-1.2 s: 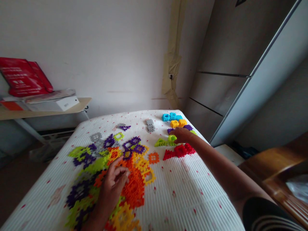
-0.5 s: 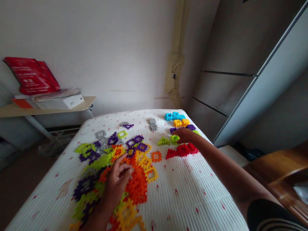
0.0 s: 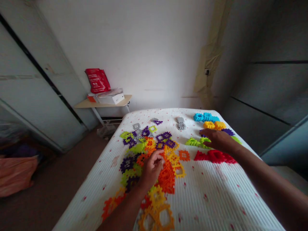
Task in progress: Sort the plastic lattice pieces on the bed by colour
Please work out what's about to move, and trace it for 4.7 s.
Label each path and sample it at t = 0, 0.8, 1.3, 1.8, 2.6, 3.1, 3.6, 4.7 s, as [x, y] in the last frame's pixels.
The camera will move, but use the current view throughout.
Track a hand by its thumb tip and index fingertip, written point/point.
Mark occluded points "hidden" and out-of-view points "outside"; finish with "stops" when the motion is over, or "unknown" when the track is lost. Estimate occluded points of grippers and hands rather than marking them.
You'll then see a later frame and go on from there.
lime green ring lattice piece: [125, 135] [125, 135] [125, 134] [130, 138] [147, 144] [157, 162] [155, 163] [207, 140]
lime green four-hole lattice square: [128, 138] [128, 138] [128, 138] [131, 140] [144, 148] [153, 159] hidden [161, 160]
left hand: [162, 161]/[164, 153] [136, 138]/[139, 136] [126, 131]/[125, 129] [133, 133]/[132, 132] [146, 143]/[149, 136] [156, 159]/[158, 151] [161, 164]/[159, 153] [159, 160]/[158, 153]
right hand: [205, 142]/[199, 134] [178, 174]/[176, 174] [176, 175]/[174, 174] [175, 173]/[174, 175] [175, 174]/[175, 176] [172, 173]/[168, 165] [160, 178]/[157, 162] [214, 144]/[205, 134]

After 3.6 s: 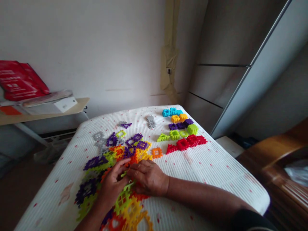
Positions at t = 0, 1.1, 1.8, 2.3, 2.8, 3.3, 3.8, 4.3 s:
lime green ring lattice piece: [125, 173] [175, 133] stops
lime green four-hole lattice square: hidden [131, 168] [131, 167] [126, 167] [126, 167] [128, 166] [184, 124] [184, 129]
left hand: [132, 173]/[129, 160] [128, 169]/[127, 161] [128, 169]/[128, 162] [126, 172]/[125, 157] stops
right hand: [131, 189]/[126, 172] [180, 135]/[172, 128] [179, 136]/[171, 129] [160, 143]/[155, 138] [131, 177]/[129, 164] [131, 174]/[128, 163] [186, 128]/[178, 117] [187, 135]/[179, 126]

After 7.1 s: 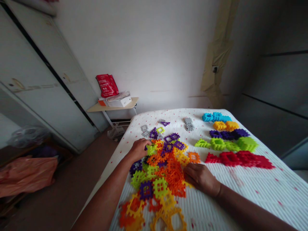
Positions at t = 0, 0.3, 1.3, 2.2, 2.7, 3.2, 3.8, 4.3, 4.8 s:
lime green solid lattice square: [151, 150] [153, 147] [176, 153] [224, 144] [245, 141] [245, 141] [247, 140] stops
left hand: [145, 152]/[151, 146] [147, 149]/[149, 148] [174, 149]/[170, 136] [178, 152]/[173, 141] unknown
right hand: [185, 174]/[185, 176] [185, 175]/[186, 176] [187, 163]/[182, 153] [226, 152]/[221, 132] [258, 146]/[242, 134] [257, 146]/[241, 135] [243, 146]/[236, 133] [194, 189]/[197, 193] [194, 188]/[193, 192]

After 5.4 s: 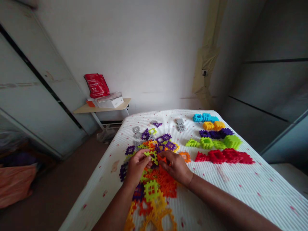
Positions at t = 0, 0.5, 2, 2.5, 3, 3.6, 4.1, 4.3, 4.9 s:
lime green lattice triangle: [152, 156] [153, 156] [192, 141] stops
lime green square frame lattice piece: [153, 131] [153, 131] [153, 131] [153, 131] [154, 132] [158, 140] [163, 153] [164, 157] [208, 139]
left hand: [151, 156]/[149, 150] [153, 160]/[150, 154] [146, 156]/[144, 149] [150, 132]/[151, 130] [153, 133]/[153, 131] [157, 140]/[153, 142] [159, 156]/[161, 157] [160, 159]/[161, 159] [162, 163]/[162, 161]
right hand: [161, 162]/[158, 156] [160, 160]/[157, 151] [195, 143]/[192, 138] [182, 169]/[184, 173] [180, 187]/[183, 190] [183, 180]/[185, 186] [169, 166]/[169, 153] [163, 164]/[164, 151] [213, 144]/[204, 133]

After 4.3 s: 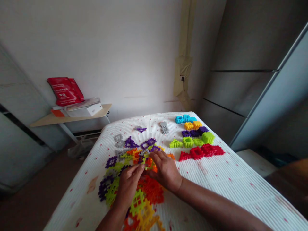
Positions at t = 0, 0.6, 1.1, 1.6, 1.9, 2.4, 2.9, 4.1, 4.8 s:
lime green square frame lattice piece: [149, 163] [189, 139] [188, 140] stops
lime green lattice triangle: hidden hidden hidden hidden hidden [125, 158] [124, 156] [158, 162] [176, 141]
left hand: [145, 166]/[146, 166] [147, 170]/[148, 168] [147, 170]/[148, 169] [134, 163]/[136, 161] [116, 157]/[119, 155] [121, 159]/[124, 158] [117, 162]/[118, 163] [146, 174]/[148, 168] [142, 173]/[146, 168]
right hand: [148, 171]/[149, 157] [194, 142]/[185, 134] [192, 144]/[185, 135] [190, 140]/[185, 132] [181, 160]/[176, 155] [172, 188]/[173, 193] [172, 187]/[173, 192] [160, 165]/[156, 161] [178, 142]/[175, 139]

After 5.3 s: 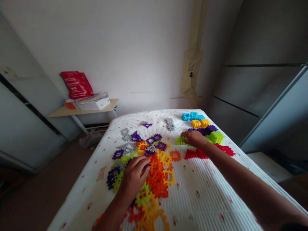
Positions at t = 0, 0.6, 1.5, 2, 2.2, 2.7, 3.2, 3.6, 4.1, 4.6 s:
lime green four-hole lattice square: hidden [124, 161] [125, 158] [124, 155] [128, 156] [137, 161] [144, 165] [160, 159] [209, 134] [207, 133]
left hand: [146, 166]/[150, 162] [116, 164]/[121, 158] [125, 163]/[125, 152] [124, 161]/[121, 146] [128, 163]/[126, 149] [136, 170]/[134, 153] [142, 171]/[141, 156] [140, 167]/[140, 156] [137, 163]/[138, 160] [137, 163]/[137, 160]
right hand: [184, 141]/[182, 137] [179, 147]/[179, 144] [173, 179]/[173, 181] unknown

